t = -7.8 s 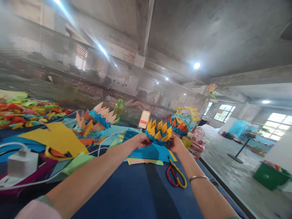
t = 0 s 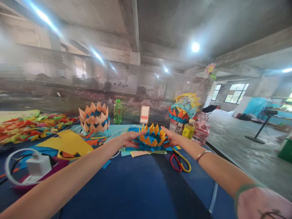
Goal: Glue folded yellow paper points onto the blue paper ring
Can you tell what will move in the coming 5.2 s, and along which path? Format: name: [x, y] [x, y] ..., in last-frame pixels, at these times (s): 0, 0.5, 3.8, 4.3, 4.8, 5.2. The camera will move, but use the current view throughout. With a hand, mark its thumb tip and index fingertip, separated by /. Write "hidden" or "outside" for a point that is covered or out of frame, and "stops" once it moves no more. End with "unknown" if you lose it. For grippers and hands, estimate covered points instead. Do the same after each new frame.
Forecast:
yellow and blue paper crown ring: [151, 138] [141, 127] [94, 98] [97, 108] stops
left hand: [145, 134]/[146, 137] [137, 123]/[137, 127] [84, 100]/[82, 100] [87, 102]/[84, 102] [92, 95]/[89, 93] [139, 153]/[140, 147]
right hand: [158, 134]/[158, 137] [148, 121]/[147, 124] unknown

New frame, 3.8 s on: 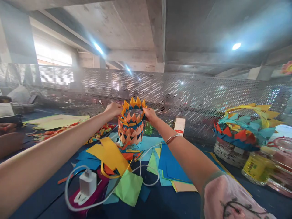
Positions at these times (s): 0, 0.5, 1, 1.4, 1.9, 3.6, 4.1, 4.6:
yellow and blue paper crown ring: [134, 108] [134, 117] [136, 119] stops
large blue paper sheet: [172, 165] [172, 165] [172, 165] [172, 165] [197, 166] [207, 153] [209, 157] [190, 159]
large light green paper sheet: [208, 190] [208, 190] [208, 190] [208, 190] [208, 190] [190, 169] [193, 172] [245, 145]
left hand: [126, 109]/[123, 109] [127, 112]/[125, 111] [136, 106]/[133, 103] [196, 193]/[193, 181] [190, 184]/[188, 174] [181, 152]/[178, 146] [183, 153]/[180, 147] unknown

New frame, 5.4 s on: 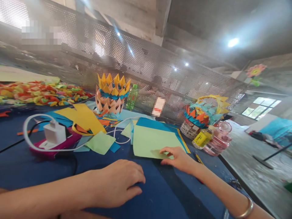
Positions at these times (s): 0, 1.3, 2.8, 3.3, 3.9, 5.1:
large light green paper sheet: [156, 142] [156, 142] [160, 149] [160, 149] [168, 151] [177, 165]
large light green paper sheet: hidden hidden hidden [140, 139] [143, 152] hidden
left hand: [138, 191]/[142, 190] [141, 141]/[140, 152] [143, 141]/[142, 144] [145, 142]/[143, 145] [141, 161]/[146, 150] unknown
right hand: [161, 162]/[159, 155] [162, 160]/[166, 163] [146, 153]/[147, 150] [146, 152]/[147, 149] [150, 157]/[149, 147] [155, 170]/[152, 159]

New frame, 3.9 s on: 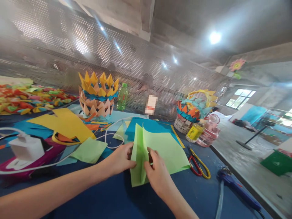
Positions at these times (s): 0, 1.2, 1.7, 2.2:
large light green paper sheet: [163, 152] [167, 162] [145, 168] [158, 161]
large light green paper sheet: [138, 155] hidden [165, 135] [165, 135]
right hand: [147, 160]/[144, 149] [152, 173]/[148, 162] [132, 198]/[135, 169] [191, 181]/[187, 173]

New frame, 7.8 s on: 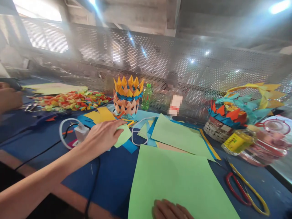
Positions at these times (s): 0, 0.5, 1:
small creased green paper square: [123, 135] [127, 119] [151, 196]
left hand: [122, 128]/[125, 124] [124, 118]/[125, 122] [145, 180]/[144, 173]

